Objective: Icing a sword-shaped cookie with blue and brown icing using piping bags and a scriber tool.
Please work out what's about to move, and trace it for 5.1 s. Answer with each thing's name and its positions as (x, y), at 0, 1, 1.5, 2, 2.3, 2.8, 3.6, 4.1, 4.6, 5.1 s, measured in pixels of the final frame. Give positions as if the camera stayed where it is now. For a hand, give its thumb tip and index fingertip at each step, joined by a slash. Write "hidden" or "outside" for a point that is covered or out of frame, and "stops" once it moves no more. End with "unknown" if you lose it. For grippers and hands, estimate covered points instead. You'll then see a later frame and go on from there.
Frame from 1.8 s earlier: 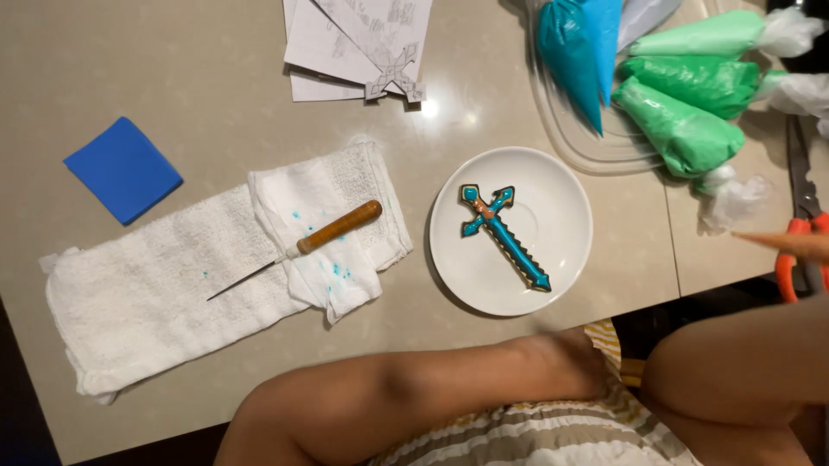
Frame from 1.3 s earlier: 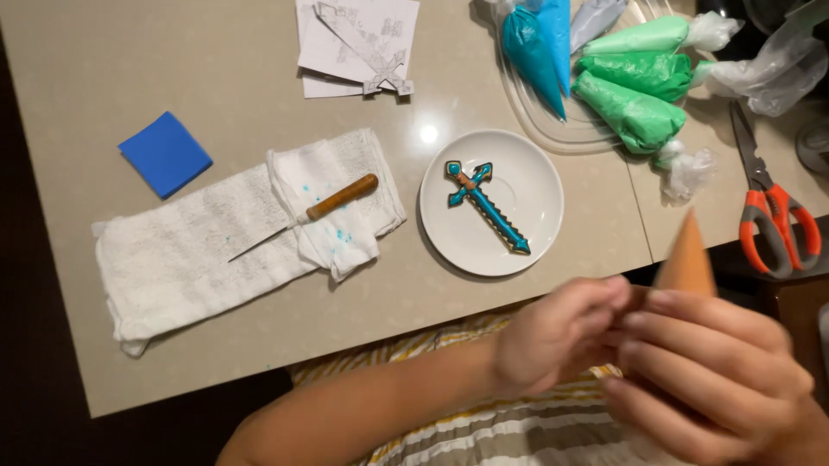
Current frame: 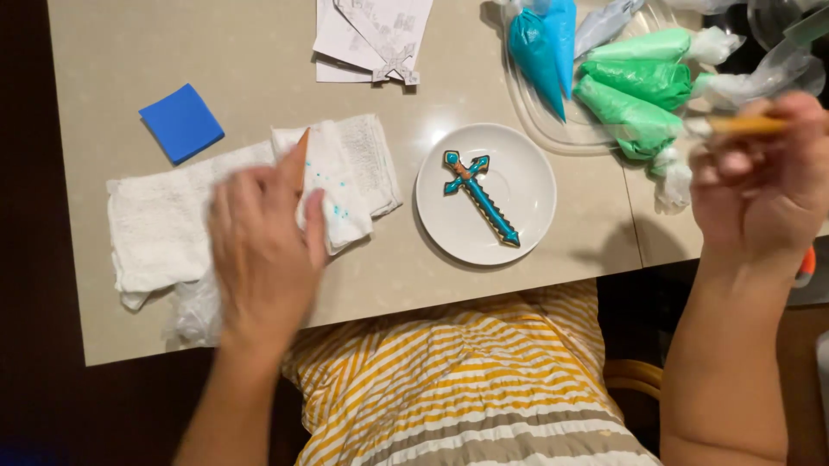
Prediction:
wooden-handled scriber tool: (725, 126) (674, 181) (635, 191) (626, 201) (625, 203) stops
white saucer with sword cookie: (486, 194) (469, 212) (479, 199) stops
left hand: (334, 209)/(311, 163) (454, 146)/(482, 131) (406, 232)/(407, 202) (409, 232)/(404, 206) stops
right hand: (802, 125)/(776, 130) (699, 176)/(677, 191) (605, 179)/(624, 181) (588, 183)/(611, 189) (583, 184)/(608, 191) (581, 188)/(607, 194) (577, 189)/(603, 196) (575, 191)/(602, 198) (576, 192)/(602, 200) (583, 188)/(608, 197)

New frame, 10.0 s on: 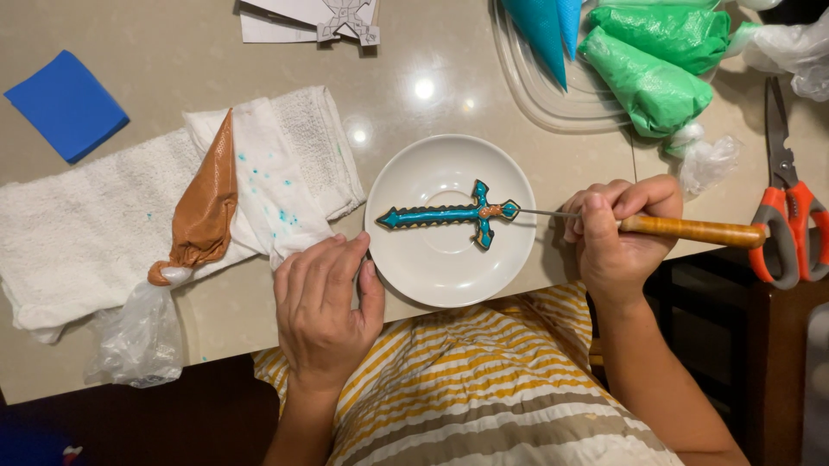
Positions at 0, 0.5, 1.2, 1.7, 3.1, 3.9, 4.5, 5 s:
wooden-handled scriber tool: (637, 224) (633, 226) (634, 224) (631, 224) (671, 200) (655, 187) (661, 181) (601, 387)
white saucer with sword cookie: (451, 220) (451, 220) (451, 220) (451, 220) (453, 225) (467, 241) (479, 238) (481, 233)
left hand: (365, 261)/(360, 236) (365, 260)/(360, 235) (365, 260)/(360, 235) (365, 260)/(360, 235) (393, 295)/(395, 277) (397, 309)/(401, 290) (444, 326)/(438, 309) (477, 366)/(472, 350)
right hand: (593, 196)/(623, 210) (586, 200)/(616, 214) (587, 197)/(618, 211) (586, 198)/(617, 212) (651, 176)/(665, 194) (636, 180)/(643, 175) (612, 182)/(639, 181) (533, 358)/(557, 372)

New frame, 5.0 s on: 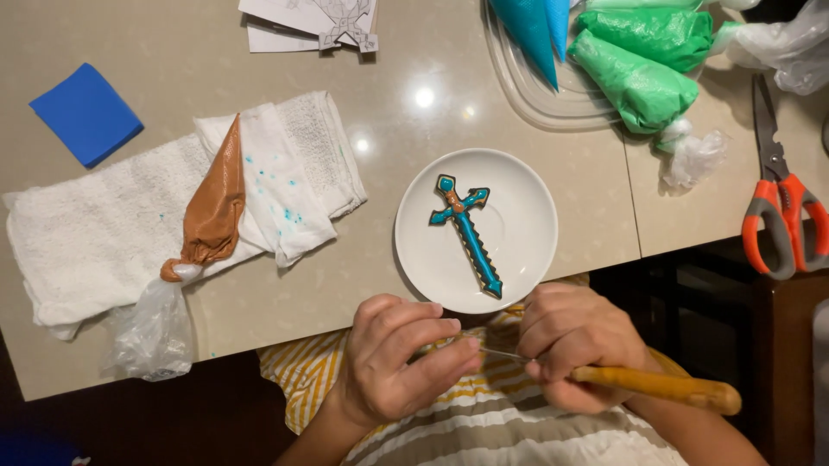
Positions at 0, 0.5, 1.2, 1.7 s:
wooden-handled scriber tool: (596, 374) (727, 241) (677, 183) (446, 310)
white saucer with sword cookie: (477, 230) (477, 230) (481, 241) (469, 214)
left hand: (477, 360)/(471, 343) (398, 314)/(389, 306) (429, 310)/(430, 291) (320, 267)/(306, 264)
right hand: (530, 349)/(553, 361) (674, 239)/(675, 230) (643, 183)/(633, 179) (422, 297)/(404, 270)

